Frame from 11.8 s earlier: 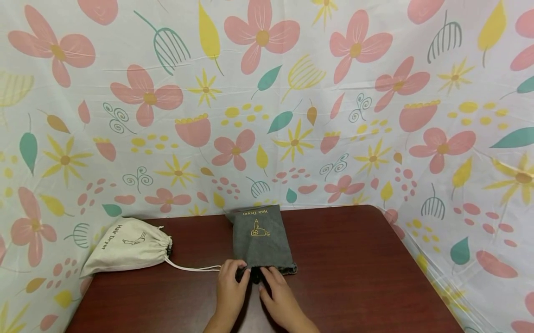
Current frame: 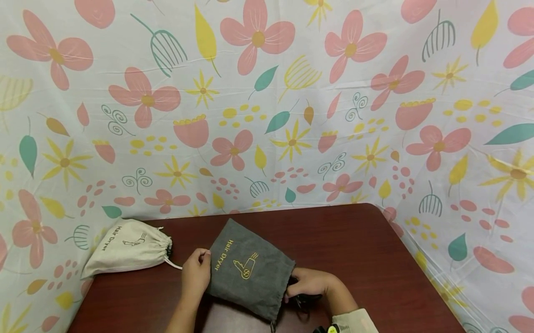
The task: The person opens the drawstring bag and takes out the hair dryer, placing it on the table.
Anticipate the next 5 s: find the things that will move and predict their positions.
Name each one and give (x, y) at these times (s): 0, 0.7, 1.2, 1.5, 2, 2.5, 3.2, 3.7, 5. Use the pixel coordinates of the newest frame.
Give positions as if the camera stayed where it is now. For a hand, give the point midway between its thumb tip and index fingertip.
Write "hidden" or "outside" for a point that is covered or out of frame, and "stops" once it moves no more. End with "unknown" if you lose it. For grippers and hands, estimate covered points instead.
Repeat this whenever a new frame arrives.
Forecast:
gray drawstring bag: (250, 271) (247, 271) (245, 270) (244, 270) (242, 269) (240, 269) (237, 267) (235, 267) (231, 273)
dark green hair dryer: (299, 299) (295, 292) (291, 291) (289, 291) (287, 292) (285, 292) (283, 292) (283, 292) (282, 298)
left hand: (217, 253) (214, 253) (212, 253) (211, 253) (209, 253) (206, 252) (204, 253) (202, 252) (197, 252)
right hand: (291, 292) (296, 286) (297, 286) (298, 287) (300, 288) (300, 292) (303, 295) (304, 297) (313, 304)

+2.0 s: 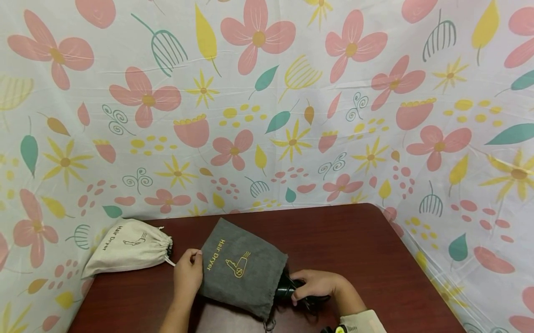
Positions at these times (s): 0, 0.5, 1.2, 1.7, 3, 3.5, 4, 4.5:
gray drawstring bag: (242, 269) (240, 269) (238, 267) (235, 267) (231, 273) (229, 272) (224, 271) (223, 272)
left hand: (209, 253) (207, 252) (204, 252) (202, 251) (197, 251) stops
right hand: (300, 287) (300, 292) (303, 295) (305, 296) (313, 304) (316, 304) (319, 304) (322, 305)

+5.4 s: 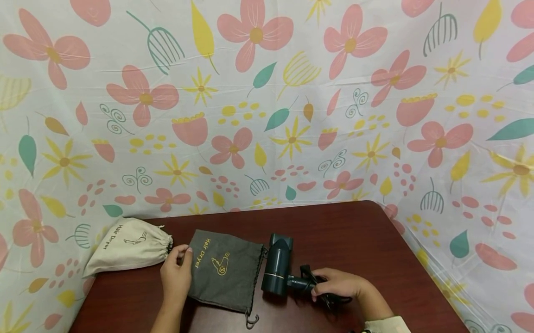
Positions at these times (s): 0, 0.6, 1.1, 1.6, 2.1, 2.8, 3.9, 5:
gray drawstring bag: (225, 270) (222, 267) (218, 266) (213, 264) (207, 261) (195, 261) (170, 272) (157, 288)
dark green hair dryer: (289, 277) (291, 262) (295, 249) (299, 242) (300, 237) (302, 232) stops
left hand: (198, 248) (198, 246) (196, 245) (193, 244) (191, 243) (181, 244) (149, 258) (121, 281)
right hand: (319, 290) (316, 277) (315, 267) (316, 261) (315, 256) (314, 249) (310, 244) (309, 244)

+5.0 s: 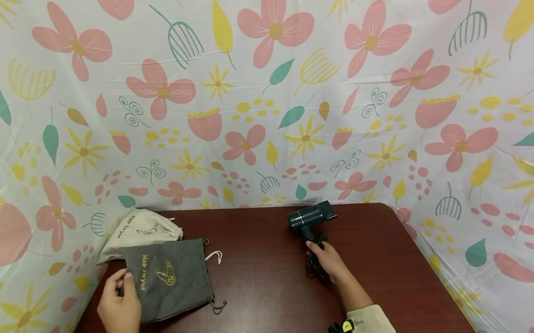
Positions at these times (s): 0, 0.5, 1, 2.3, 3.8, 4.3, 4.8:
gray drawstring bag: (169, 279) (163, 281) (160, 282) (161, 281) (153, 293) (148, 296) (141, 298)
left hand: (134, 271) (121, 283) (119, 293) (163, 283) (156, 296) (149, 296) (143, 297)

